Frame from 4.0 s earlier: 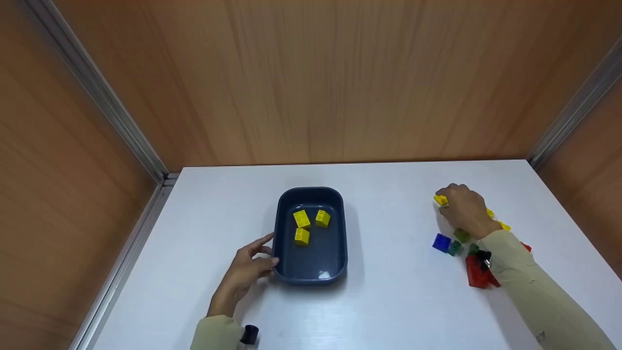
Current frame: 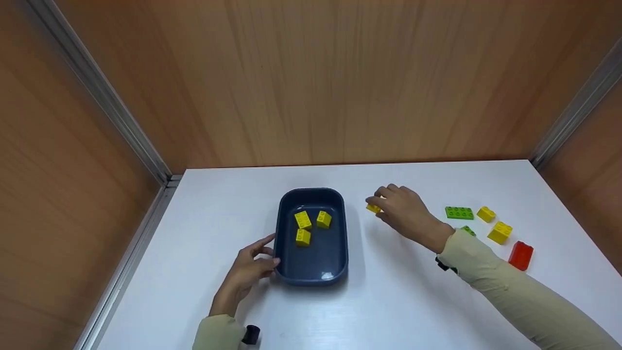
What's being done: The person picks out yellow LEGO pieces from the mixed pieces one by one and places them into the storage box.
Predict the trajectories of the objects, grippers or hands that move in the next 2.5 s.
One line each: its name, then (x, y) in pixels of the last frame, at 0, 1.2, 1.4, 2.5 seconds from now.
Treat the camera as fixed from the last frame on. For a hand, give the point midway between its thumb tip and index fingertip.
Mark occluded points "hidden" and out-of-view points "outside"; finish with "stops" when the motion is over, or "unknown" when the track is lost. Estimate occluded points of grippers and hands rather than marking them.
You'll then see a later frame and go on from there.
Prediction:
flat yellow square LEGO plate: (374, 207) (333, 221) (329, 224) (318, 231)
right hand: (368, 209) (328, 221) (324, 224) (313, 230)

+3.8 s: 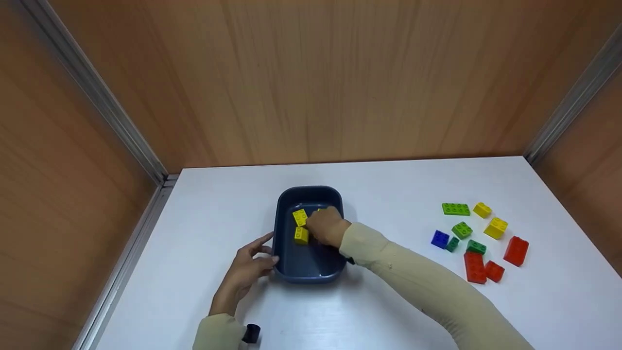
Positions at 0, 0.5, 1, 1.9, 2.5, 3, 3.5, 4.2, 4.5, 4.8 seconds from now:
right hand: (310, 232) (310, 232) (311, 236) (317, 231) (339, 226) (362, 225) (389, 223) (424, 226) (436, 228) (449, 231)

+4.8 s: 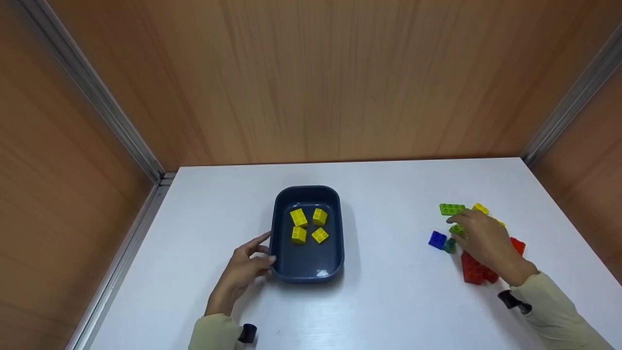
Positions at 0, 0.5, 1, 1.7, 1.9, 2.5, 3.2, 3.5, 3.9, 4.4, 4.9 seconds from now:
tall yellow square LEGO brick: (502, 225) (502, 225) (502, 225) (493, 230) (493, 229) (492, 230) (492, 229) (484, 224) (472, 220) (457, 219) (438, 218)
right hand: (446, 231) (470, 232) (487, 233) (495, 232) (496, 232) (494, 231) (494, 229) (487, 224) (476, 220) (458, 218) (441, 218)

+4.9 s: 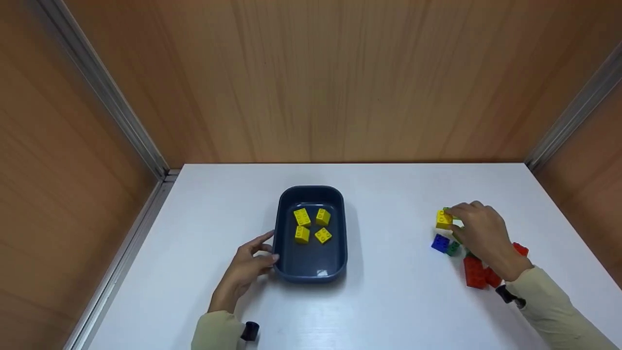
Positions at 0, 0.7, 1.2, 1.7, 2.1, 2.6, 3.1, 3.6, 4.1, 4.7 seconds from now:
tall yellow square LEGO brick: (444, 220) (422, 221) (405, 223) (391, 221) (377, 220) (358, 220) (340, 223) (321, 231) (307, 236) (300, 245)
right hand: (445, 221) (420, 222) (403, 223) (388, 221) (374, 219) (355, 220) (337, 223) (317, 228) (302, 234) (295, 242)

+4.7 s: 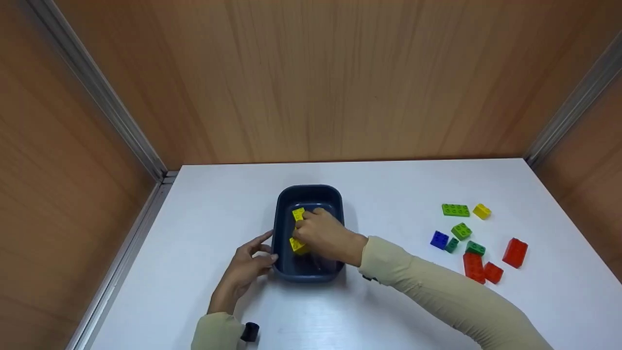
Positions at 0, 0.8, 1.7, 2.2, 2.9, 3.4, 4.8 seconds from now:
right hand: (293, 242) (286, 247) (292, 248) (298, 241) (336, 226) (369, 219) (442, 219)

